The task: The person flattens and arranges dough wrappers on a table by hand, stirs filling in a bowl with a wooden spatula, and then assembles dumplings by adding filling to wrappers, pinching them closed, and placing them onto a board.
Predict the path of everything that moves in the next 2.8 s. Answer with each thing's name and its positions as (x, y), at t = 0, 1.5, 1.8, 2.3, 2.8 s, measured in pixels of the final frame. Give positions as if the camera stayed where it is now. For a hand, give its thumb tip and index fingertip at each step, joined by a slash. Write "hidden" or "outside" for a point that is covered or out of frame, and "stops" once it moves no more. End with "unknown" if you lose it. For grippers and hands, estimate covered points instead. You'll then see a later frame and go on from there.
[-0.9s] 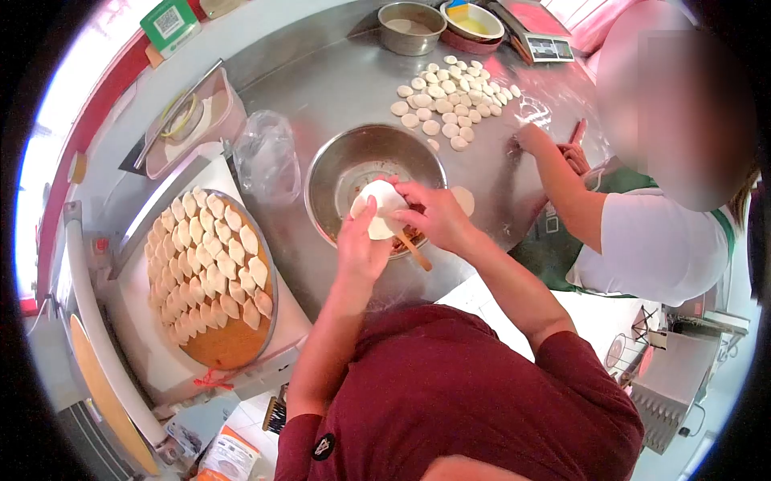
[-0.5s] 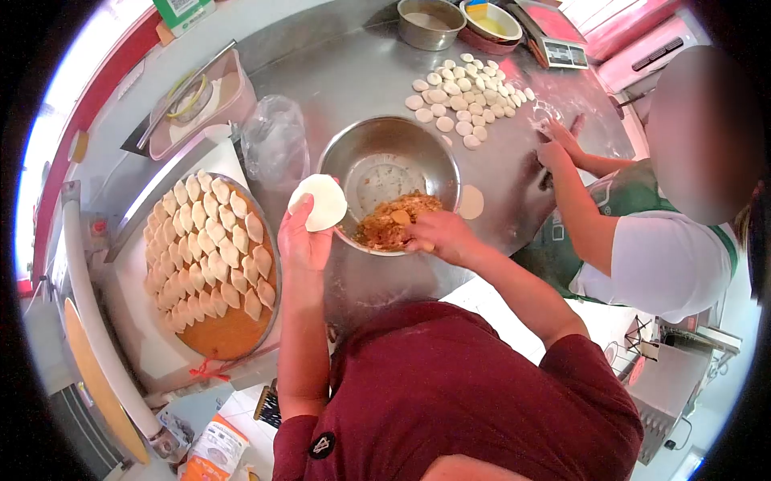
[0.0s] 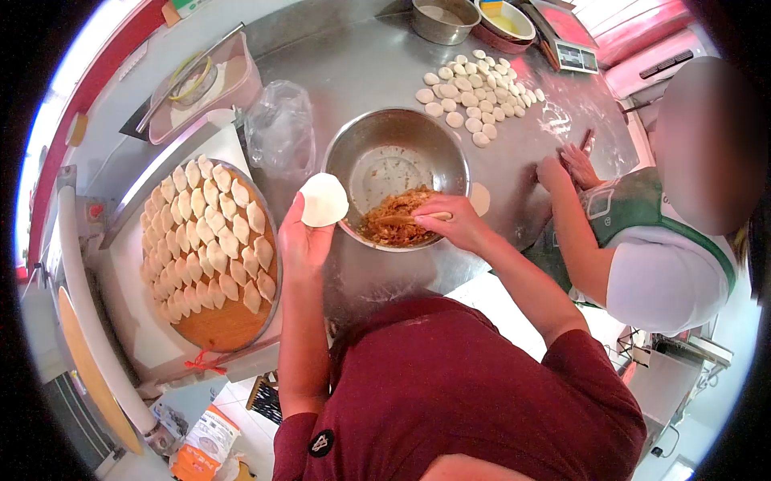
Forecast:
round white dumpling wrapper: (322, 200) (365, 191) (342, 194) (327, 199) (340, 203)
wooden spatula: (425, 216) (407, 214) (430, 192) (413, 216) (416, 188)
left hand: (298, 194)/(315, 180) (312, 172)/(369, 168) (292, 181)/(345, 172) (278, 188)/(324, 177) (295, 187)/(339, 178)
right hand: (423, 221)/(418, 215) (423, 247)/(415, 226) (445, 199)/(441, 191) (407, 213)/(406, 215) (446, 182)/(430, 183)

